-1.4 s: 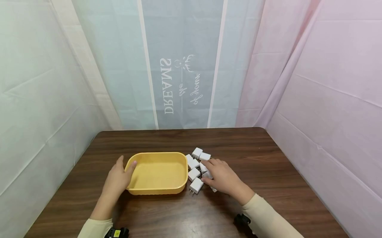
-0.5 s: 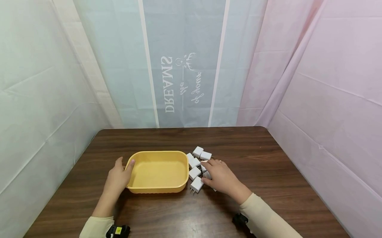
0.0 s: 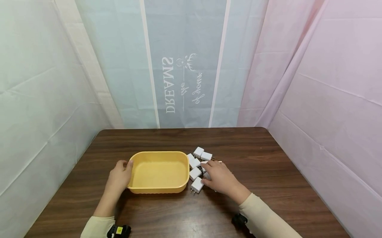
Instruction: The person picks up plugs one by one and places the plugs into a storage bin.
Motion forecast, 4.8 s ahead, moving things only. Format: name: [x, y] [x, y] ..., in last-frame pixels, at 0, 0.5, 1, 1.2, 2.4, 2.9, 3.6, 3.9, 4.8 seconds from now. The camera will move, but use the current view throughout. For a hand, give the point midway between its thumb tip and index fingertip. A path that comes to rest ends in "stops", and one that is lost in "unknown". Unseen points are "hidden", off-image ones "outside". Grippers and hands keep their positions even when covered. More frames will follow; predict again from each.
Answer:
white charger plug: [207, 175] [207, 175] [207, 176] [208, 176] [208, 174] [206, 172] [203, 167] [201, 166] [189, 169]
right hand: [204, 174] [203, 175] [207, 178] [207, 178] [208, 177] [207, 174] [203, 169] [200, 167] [188, 170]

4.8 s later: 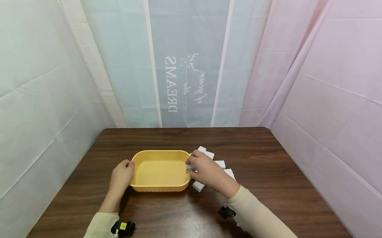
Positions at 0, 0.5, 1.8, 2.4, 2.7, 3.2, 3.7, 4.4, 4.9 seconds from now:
white charger plug: [192, 167] [187, 170] [180, 174] [179, 176] stops
right hand: [191, 169] [186, 172] [181, 175] [180, 177] stops

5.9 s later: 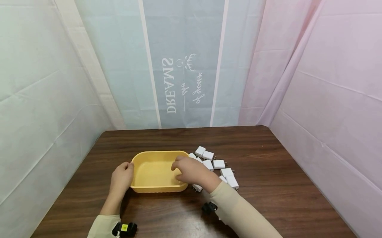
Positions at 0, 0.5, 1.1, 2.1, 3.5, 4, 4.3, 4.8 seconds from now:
right hand: [176, 175] [178, 171] [185, 164] [204, 154] [210, 157] stops

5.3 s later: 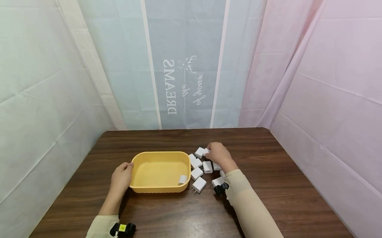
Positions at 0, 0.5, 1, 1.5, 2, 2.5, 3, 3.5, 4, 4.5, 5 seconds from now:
white charger plug: [207, 152] [207, 151] [204, 149] [200, 149] [196, 150] [190, 153] [185, 156] [179, 162] [175, 165] [173, 170] [171, 174]
right hand: [209, 153] [209, 151] [207, 150] [203, 150] [197, 151] [192, 154] [186, 158] [179, 164] [176, 167] [173, 173] [171, 176]

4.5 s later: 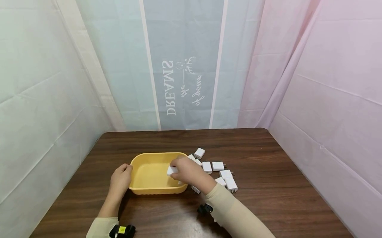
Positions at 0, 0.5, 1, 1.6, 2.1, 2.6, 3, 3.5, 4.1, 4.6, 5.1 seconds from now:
white charger plug: [172, 171] [170, 174] [169, 177] [167, 180] [167, 181] stops
right hand: [172, 173] [171, 177] [169, 181] [167, 184] [167, 185] [168, 185] [168, 185] [168, 185] [167, 182] [173, 171] [186, 160]

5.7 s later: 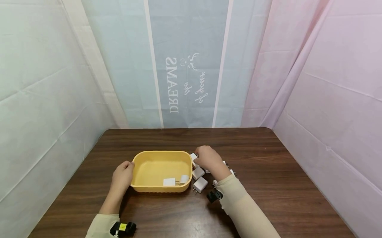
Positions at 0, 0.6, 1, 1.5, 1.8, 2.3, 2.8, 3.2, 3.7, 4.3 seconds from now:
white charger plug: hidden hidden hidden hidden hidden hidden hidden [197, 153] [195, 151] [188, 155]
right hand: [198, 159] [198, 161] [198, 162] [198, 162] [197, 162] [197, 163] [198, 160] [200, 156] [199, 151] [188, 154]

